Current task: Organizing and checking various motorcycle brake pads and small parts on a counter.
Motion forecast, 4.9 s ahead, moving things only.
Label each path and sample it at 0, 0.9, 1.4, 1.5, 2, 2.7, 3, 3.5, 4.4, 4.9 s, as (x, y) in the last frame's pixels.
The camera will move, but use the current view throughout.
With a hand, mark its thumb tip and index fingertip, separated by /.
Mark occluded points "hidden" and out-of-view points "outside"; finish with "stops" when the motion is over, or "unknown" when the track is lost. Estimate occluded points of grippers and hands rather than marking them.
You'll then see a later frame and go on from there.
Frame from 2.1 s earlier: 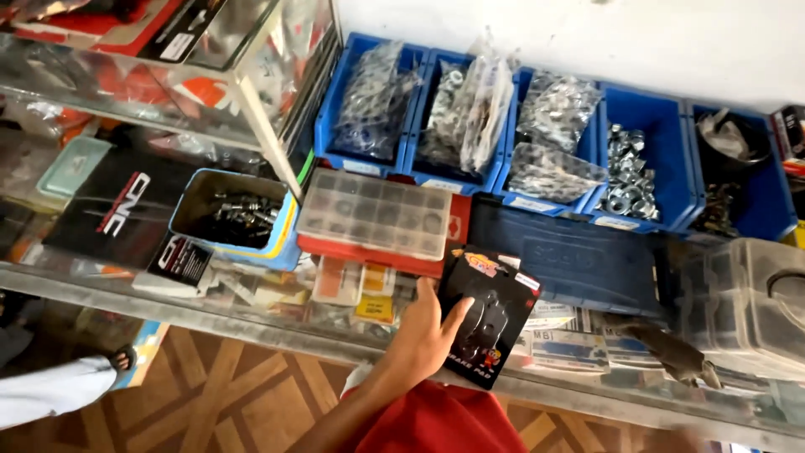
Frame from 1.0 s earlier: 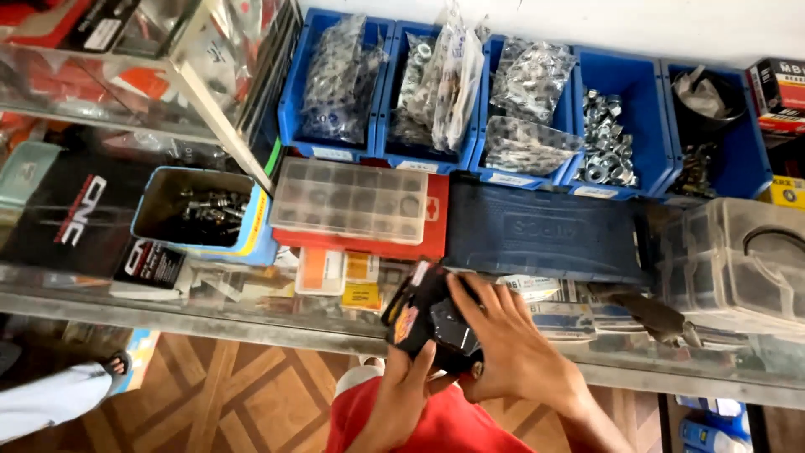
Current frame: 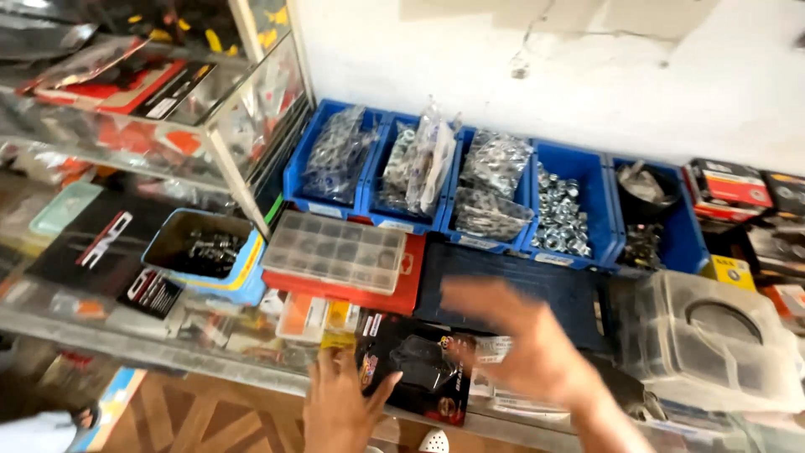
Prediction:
black brake pad pack with cartoon mascot: hidden outside outside outside (451, 48) (407, 358) (406, 370) stops
black brake pad pack with clear blister: hidden hidden hidden hidden hidden hidden hidden outside outside (400, 108)
left hand: (398, 375)/(348, 348) (379, 379)/(353, 354) outside outside (351, 17)/outside (363, 385)/(356, 356) (366, 359)/(329, 350) (417, 117)/(414, 118) outside (322, 115)/(341, 40)
right hand: (456, 354)/(445, 296) outside outside (484, 1)/outside (506, 103)/(542, 40) (461, 366)/(469, 317) (461, 332)/(472, 285) outside outside (490, 187)/(520, 130)

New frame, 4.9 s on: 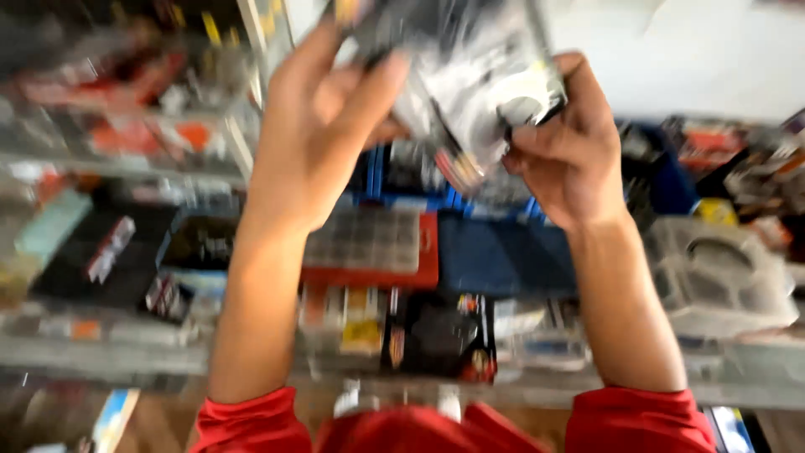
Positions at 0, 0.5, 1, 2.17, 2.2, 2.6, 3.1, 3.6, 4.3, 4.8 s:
black brake pad pack with clear blister: (455, 69) (430, 339) (429, 340) (436, 331) (436, 331) (436, 331) (436, 331) (436, 331) hidden hidden
black brake pad pack with clear blister: hidden hidden hidden outside outside outside outside (440, 196) (426, 328) (427, 338)
left hand: (394, 80)/(394, 12) (386, 368)/(378, 327) (387, 354)/(383, 329) outside outside outside outside (387, 234)/(379, 197) (387, 344)/(369, 315) (374, 211)/(353, 176)
right hand: (524, 139)/(546, 84) (480, 349)/(476, 304) (471, 341)/(468, 303) outside outside outside outside (510, 213)/(504, 176) (469, 320)/(466, 293) (471, 236)/(465, 210)

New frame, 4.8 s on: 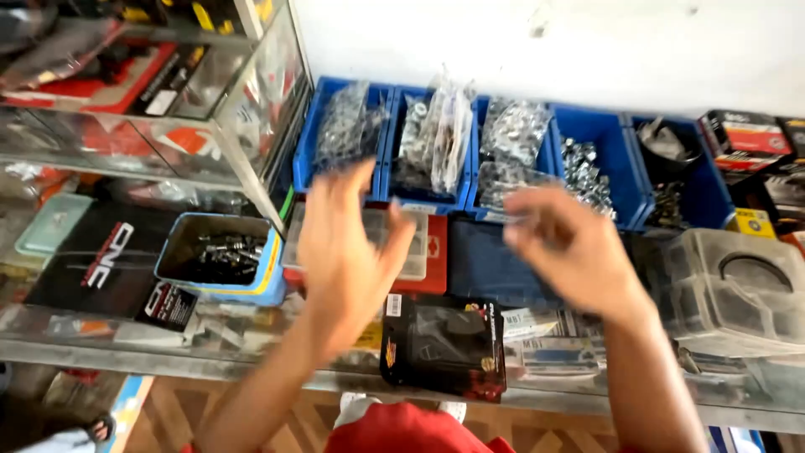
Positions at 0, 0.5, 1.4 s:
left hand: (394, 202)/(370, 159) outside outside
right hand: (511, 237)/(506, 206) outside outside

